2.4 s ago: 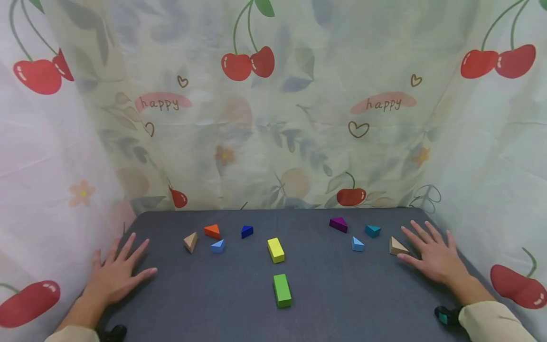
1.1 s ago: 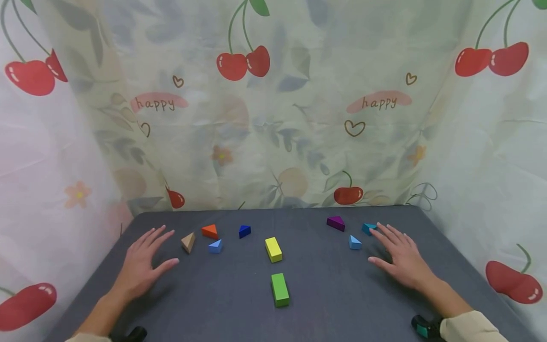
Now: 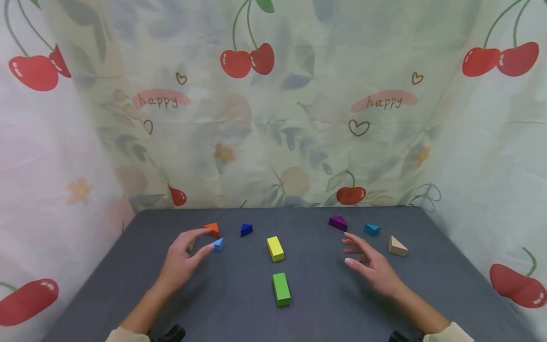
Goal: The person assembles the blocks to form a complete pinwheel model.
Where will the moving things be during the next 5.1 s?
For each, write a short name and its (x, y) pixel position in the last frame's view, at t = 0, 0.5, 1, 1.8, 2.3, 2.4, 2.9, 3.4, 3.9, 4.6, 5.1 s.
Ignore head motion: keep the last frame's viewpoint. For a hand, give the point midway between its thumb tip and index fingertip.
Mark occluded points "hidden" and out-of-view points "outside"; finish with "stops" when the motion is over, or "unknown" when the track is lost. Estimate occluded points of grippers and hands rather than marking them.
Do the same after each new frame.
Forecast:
green rectangular block: (281, 289) (281, 289) (281, 289) (281, 289) (281, 289) (281, 289) (281, 289) (282, 289) (281, 289) (288, 281) (290, 280)
left hand: (214, 236) (235, 237) (252, 240) (269, 241) (272, 242) (273, 243) (274, 243) (274, 244) (274, 246) (272, 250) (275, 251)
right hand: (342, 243) (325, 247) (306, 258) (290, 276) (286, 279) (286, 280) (284, 280) (283, 280) (283, 280) (290, 273) (292, 271)

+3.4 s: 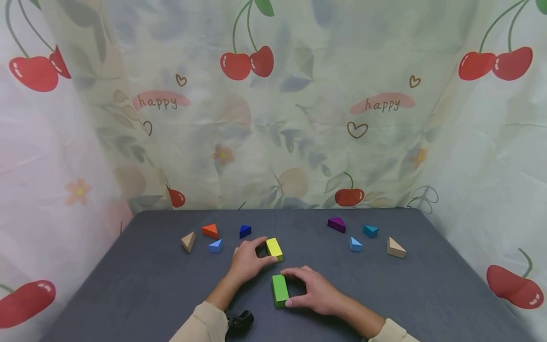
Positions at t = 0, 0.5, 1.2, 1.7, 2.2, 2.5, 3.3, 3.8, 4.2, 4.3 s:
yellow rectangular block: (274, 250) (275, 251) (272, 257) (275, 258) (276, 259) (277, 259) stops
green rectangular block: (280, 291) (280, 290) (287, 283) (289, 281) (288, 282) (286, 283) (283, 285) stops
left hand: (272, 245) (273, 247) (271, 251) (273, 253) (275, 253) stops
right hand: (282, 282) (282, 281) (289, 274) (291, 272) (290, 273) (288, 275) (284, 277) stops

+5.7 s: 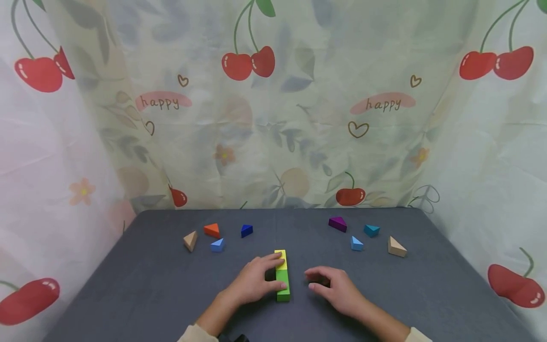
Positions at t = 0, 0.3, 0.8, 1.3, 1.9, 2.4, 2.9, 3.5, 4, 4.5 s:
light blue triangular block: (356, 243) (356, 243) (356, 243) (356, 243) (356, 243) (356, 242) (352, 240) (338, 235) (322, 234) (303, 238)
right hand: (305, 275) (317, 265) (330, 242) (340, 233) (349, 234) (349, 238) (346, 238) (332, 233) (316, 233) (298, 236)

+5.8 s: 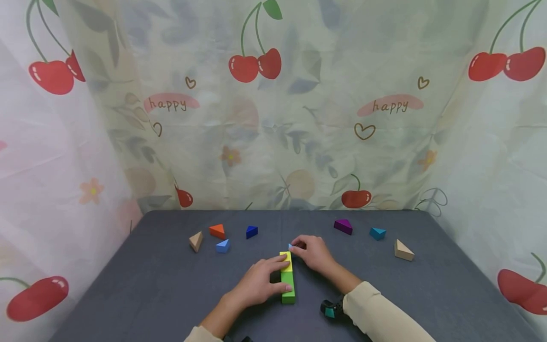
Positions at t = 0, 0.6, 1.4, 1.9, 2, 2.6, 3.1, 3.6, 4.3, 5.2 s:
right hand: (290, 244) (286, 244) (286, 245) (285, 245) (285, 244) (296, 232) (313, 221) (328, 218) (338, 222) (341, 224)

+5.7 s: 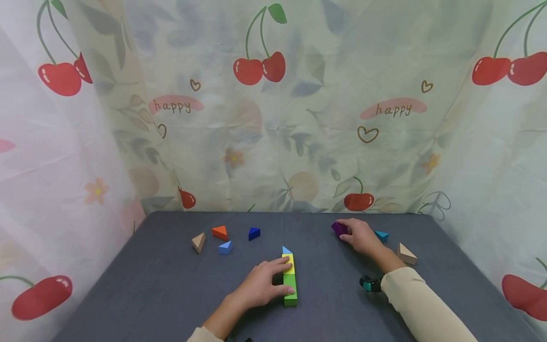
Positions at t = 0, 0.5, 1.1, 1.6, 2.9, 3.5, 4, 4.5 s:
purple triangular block: (340, 229) (328, 227) (313, 231) (304, 236) (302, 242) (299, 244) (297, 244) (293, 246)
right hand: (336, 226) (324, 225) (309, 230) (300, 234) (299, 239) (300, 237) (298, 240) (294, 243)

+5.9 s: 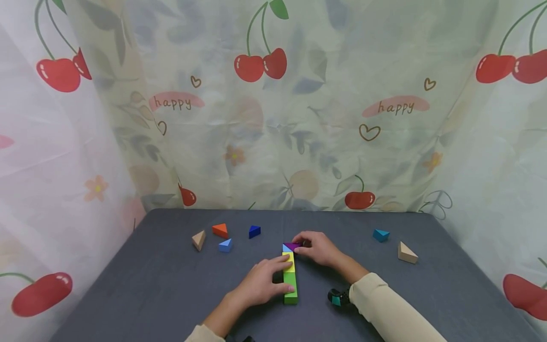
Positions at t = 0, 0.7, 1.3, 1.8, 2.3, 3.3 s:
right hand: (292, 244) (294, 243) (314, 236) (334, 235) (350, 231) (371, 230)

